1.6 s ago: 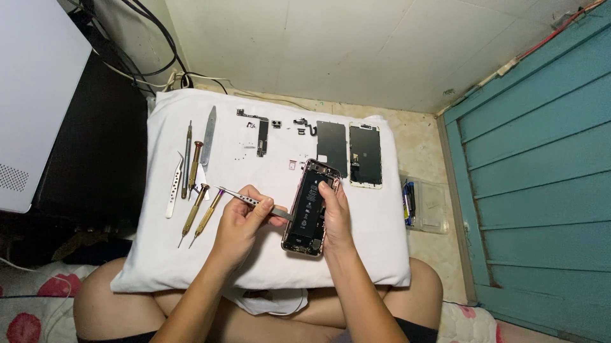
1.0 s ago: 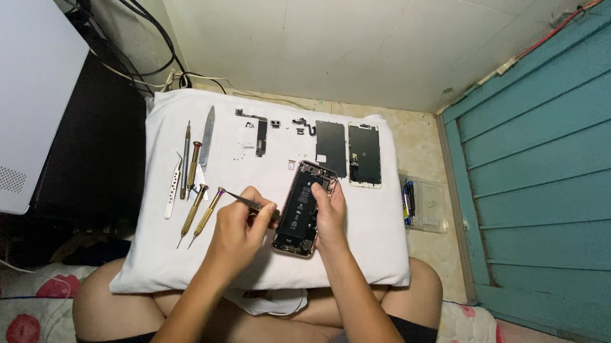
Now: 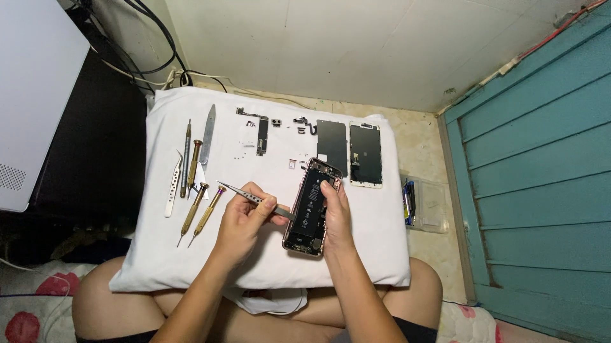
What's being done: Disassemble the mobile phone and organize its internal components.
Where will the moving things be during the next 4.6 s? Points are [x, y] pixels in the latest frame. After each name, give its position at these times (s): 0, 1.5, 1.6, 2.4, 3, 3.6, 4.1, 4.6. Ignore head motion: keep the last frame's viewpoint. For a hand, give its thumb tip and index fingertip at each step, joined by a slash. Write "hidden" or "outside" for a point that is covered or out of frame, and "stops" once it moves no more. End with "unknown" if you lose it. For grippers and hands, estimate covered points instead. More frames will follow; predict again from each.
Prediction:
open rose-gold phone chassis with battery: [311, 207] [312, 208] [313, 209] [305, 205] [309, 206] [311, 208] [303, 206] [298, 203]
straight metal tweezers: [256, 200] [257, 201] [257, 201] [253, 201] [254, 199] [255, 199] [228, 194] [251, 231]
left hand: [274, 198]/[271, 202] [271, 197]/[270, 203] [271, 199]/[270, 203] [274, 200]/[273, 203] [268, 193]/[266, 199] [271, 196]/[269, 200] [242, 186]/[253, 187] [234, 235]/[253, 224]
right hand: [323, 184]/[322, 171] [315, 188]/[325, 170] [317, 186]/[325, 169] [320, 185]/[324, 175] [332, 184]/[326, 181] [328, 177]/[321, 184] [308, 186]/[319, 172] [298, 189]/[305, 175]

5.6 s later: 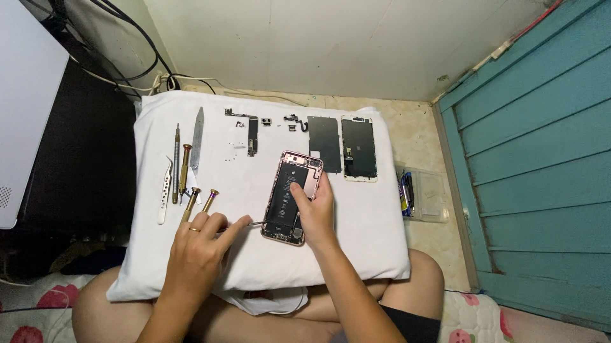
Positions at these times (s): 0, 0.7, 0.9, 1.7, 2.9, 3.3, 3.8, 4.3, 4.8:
left hand: [220, 233]/[247, 217] [234, 233]/[245, 223] [244, 237]/[245, 229] [241, 231]/[255, 213] [243, 229]/[248, 222] [233, 233]/[253, 218] [243, 234]/[245, 228] [245, 226]/[247, 224] [254, 230]/[252, 224]

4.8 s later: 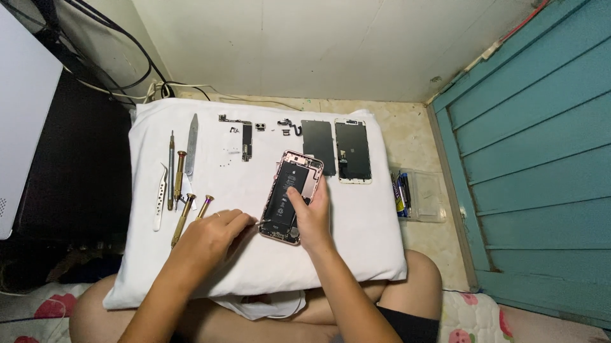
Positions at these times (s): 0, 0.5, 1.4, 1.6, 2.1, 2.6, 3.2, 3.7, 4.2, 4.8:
straight metal tweezers: [252, 225] [256, 221] [222, 232] [222, 230] [223, 228] [221, 228] [223, 225] [211, 227] [236, 218] hidden
left hand: [252, 231]/[249, 225] [246, 223]/[246, 225] [253, 229]/[265, 220] [266, 226]/[263, 225] [266, 224]/[263, 220] [263, 221]/[260, 220] [266, 224]/[262, 223] [259, 226]/[256, 230] [237, 222]/[250, 201] [233, 219]/[238, 212]

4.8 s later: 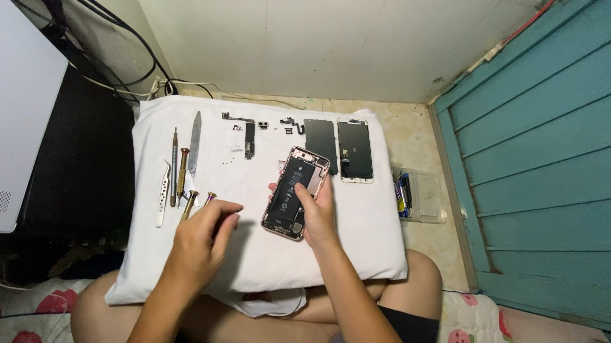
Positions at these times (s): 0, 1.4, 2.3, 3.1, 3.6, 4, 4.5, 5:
open rose-gold phone chassis with battery: [295, 193] [292, 196] [306, 185] [301, 186] [302, 186] [302, 187] [312, 183] [313, 181]
straight metal tweezers: hidden [240, 212] [241, 227] [205, 318] [224, 274] [240, 237] [263, 214] [269, 208]
left hand: [234, 218]/[238, 211] [240, 217]/[241, 223] [241, 234]/[242, 230] [256, 296]/[265, 290] [244, 283]/[258, 279] [245, 246]/[238, 236] [261, 217]/[266, 213] [258, 212]/[267, 207]
right hand: [295, 182]/[302, 166] [291, 185]/[299, 169] [313, 172]/[306, 151] [317, 165]/[282, 159] [331, 163]/[290, 153] [317, 169]/[281, 162] [323, 170]/[308, 149] [325, 169]/[310, 148]

